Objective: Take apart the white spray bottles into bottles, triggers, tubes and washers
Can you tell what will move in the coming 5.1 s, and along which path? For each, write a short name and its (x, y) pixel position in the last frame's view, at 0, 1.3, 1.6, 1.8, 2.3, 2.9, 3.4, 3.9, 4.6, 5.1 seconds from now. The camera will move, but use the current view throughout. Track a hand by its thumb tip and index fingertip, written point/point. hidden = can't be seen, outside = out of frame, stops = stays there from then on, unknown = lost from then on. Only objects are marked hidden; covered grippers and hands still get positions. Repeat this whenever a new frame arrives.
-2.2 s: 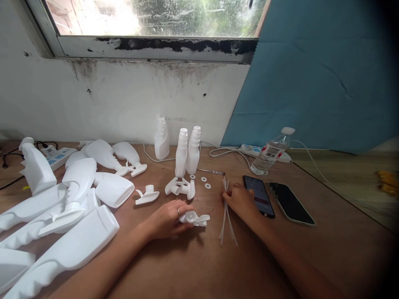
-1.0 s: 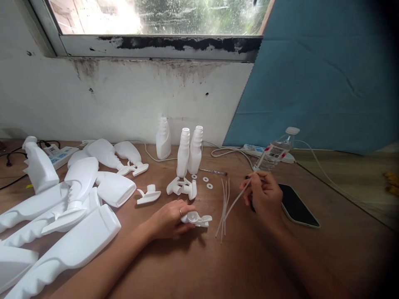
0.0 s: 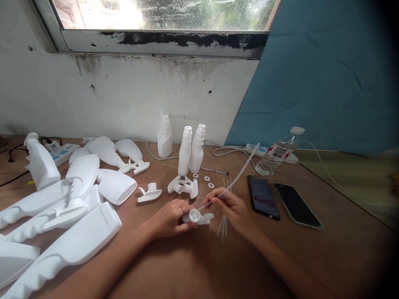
white spray trigger head: (198, 218) (193, 216) (193, 217) (197, 219) (203, 225) (203, 238) (215, 218) (254, 122) (221, 154) (201, 158)
thin translucent dip tube: (233, 183) (191, 186) (191, 186) (191, 179) (211, 171) (195, 181) (197, 184) (222, 135) hidden hidden
white ribbed-neck plastic bottle: (185, 153) (185, 153) (185, 153) (185, 153) (184, 151) (159, 135) (163, 145) (185, 161) (198, 192) (194, 196)
left hand: (195, 227)/(197, 217) (197, 227)/(195, 220) (197, 227)/(194, 221) (187, 204)/(190, 205) (186, 164)/(183, 155) (146, 141)/(154, 127) (147, 144)/(164, 135) (166, 173)/(180, 161) (184, 205)/(188, 187) (209, 174)/(200, 145)
right hand: (213, 198)/(210, 202) (195, 212)/(195, 221) (195, 216)/(196, 222) (196, 223)/(193, 218) (205, 222)/(211, 192) (205, 236)/(203, 202) (214, 201)/(211, 175) (261, 138)/(245, 138) (231, 161)/(212, 149) (202, 181)/(206, 156)

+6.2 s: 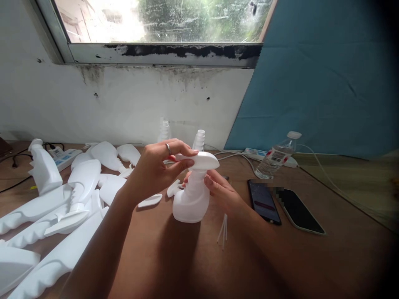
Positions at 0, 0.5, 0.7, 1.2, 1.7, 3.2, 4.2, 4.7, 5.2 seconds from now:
white spray trigger head: (201, 162) (201, 164) (202, 166) (206, 169) (205, 170) (221, 167) (130, 123) (135, 133) (133, 131)
white ribbed-neck plastic bottle: (192, 199) (193, 203) (192, 204) (193, 209) (192, 209) (207, 208) (141, 156) (143, 166) (143, 165)
left hand: (193, 162)/(194, 160) (195, 166)/(195, 165) (197, 167)/(198, 167) (198, 170)/(198, 171) (199, 171)/(197, 172) unknown
right hand: (205, 175)/(190, 172) (197, 177)/(192, 168) (198, 178)/(193, 171) (194, 181)/(194, 174) (197, 182)/(194, 177) (199, 176)/(204, 179) (219, 165)/(217, 163) (214, 168)/(213, 168) (211, 168)/(212, 170)

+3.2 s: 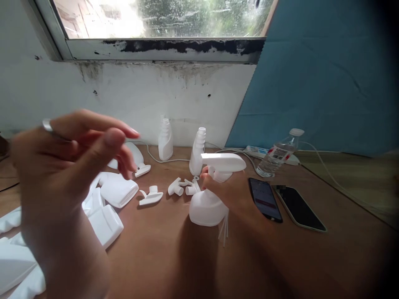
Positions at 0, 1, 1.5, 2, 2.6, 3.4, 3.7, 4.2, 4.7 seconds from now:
white spray trigger head: (223, 164) (130, 120) (135, 131) stops
white ribbed-neck plastic bottle: (208, 206) (142, 154) (144, 164) stops
white spray trigger head: (151, 197) (151, 197) (151, 197) (151, 197) (166, 195) (179, 194) (190, 204) stops
small white washer: hidden (197, 177) (197, 177) (197, 177) (197, 177) (209, 187) (205, 186) (184, 197) hidden
right hand: (200, 174)/(205, 177) (221, 162)/(219, 161) (216, 166)/(215, 166) (213, 166)/(213, 167) (206, 185)/(199, 181) (206, 187)/(203, 187) (205, 187)/(204, 187) (196, 206)/(187, 200) (192, 208)/(189, 203)

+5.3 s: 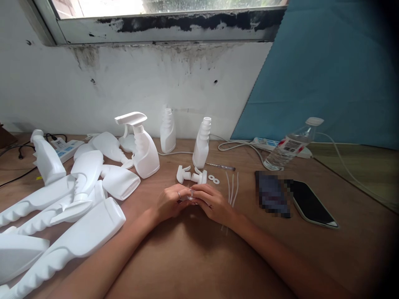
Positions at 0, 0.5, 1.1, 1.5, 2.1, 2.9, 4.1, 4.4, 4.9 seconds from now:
thin translucent dip tube: (236, 190) (236, 190) (236, 190) (236, 190) (233, 205) (238, 217) (224, 212) (239, 169) (196, 161)
left hand: (193, 202)/(195, 196) (193, 203)/(194, 198) (192, 202)/(189, 189) (192, 203)/(191, 191) (193, 204)/(193, 196) (194, 204)/(193, 191) (195, 205)/(195, 194) stops
right hand: (196, 199)/(190, 197) (197, 200)/(190, 197) (195, 201)/(187, 194) (200, 201)/(192, 192) (242, 193)/(231, 192) (246, 200)/(232, 201) (240, 210)/(238, 214) (232, 186)/(228, 178) (196, 172)/(195, 175)

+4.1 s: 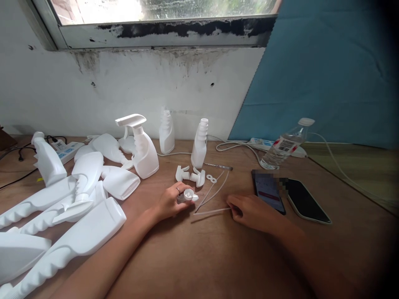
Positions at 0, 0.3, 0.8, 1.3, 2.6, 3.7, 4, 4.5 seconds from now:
white spray trigger head: (188, 196) (188, 196) (188, 196) (188, 196) (187, 197) (198, 200) (207, 207) (218, 191)
thin translucent dip tube: (221, 210) (234, 168) (194, 161) (193, 162) (189, 158) (197, 154) (193, 154) hidden
white ribbed-neck plastic bottle: (166, 133) (166, 133) (166, 133) (166, 133) (166, 133) (166, 125) (174, 125) (182, 130)
left hand: (193, 203)/(193, 192) (193, 203)/(192, 194) (193, 203)/(192, 195) (192, 203)/(193, 194) (193, 203)/(191, 195) (175, 128)/(164, 116) (180, 127)/(177, 119) (194, 135)/(206, 124)
right hand: (237, 207)/(235, 211) (228, 184)/(225, 177) (194, 171)/(193, 174) (194, 173)/(193, 177) (188, 187)/(191, 192) (199, 198)/(199, 189) (209, 201)/(205, 189) unknown

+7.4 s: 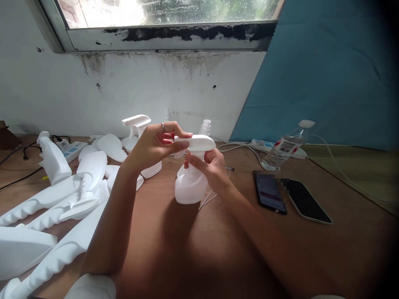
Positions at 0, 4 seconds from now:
white spray trigger head: (197, 145) (127, 157)
white ribbed-neck plastic bottle: (191, 183) (141, 190)
right hand: (190, 156)/(189, 150) (163, 136)/(169, 136)

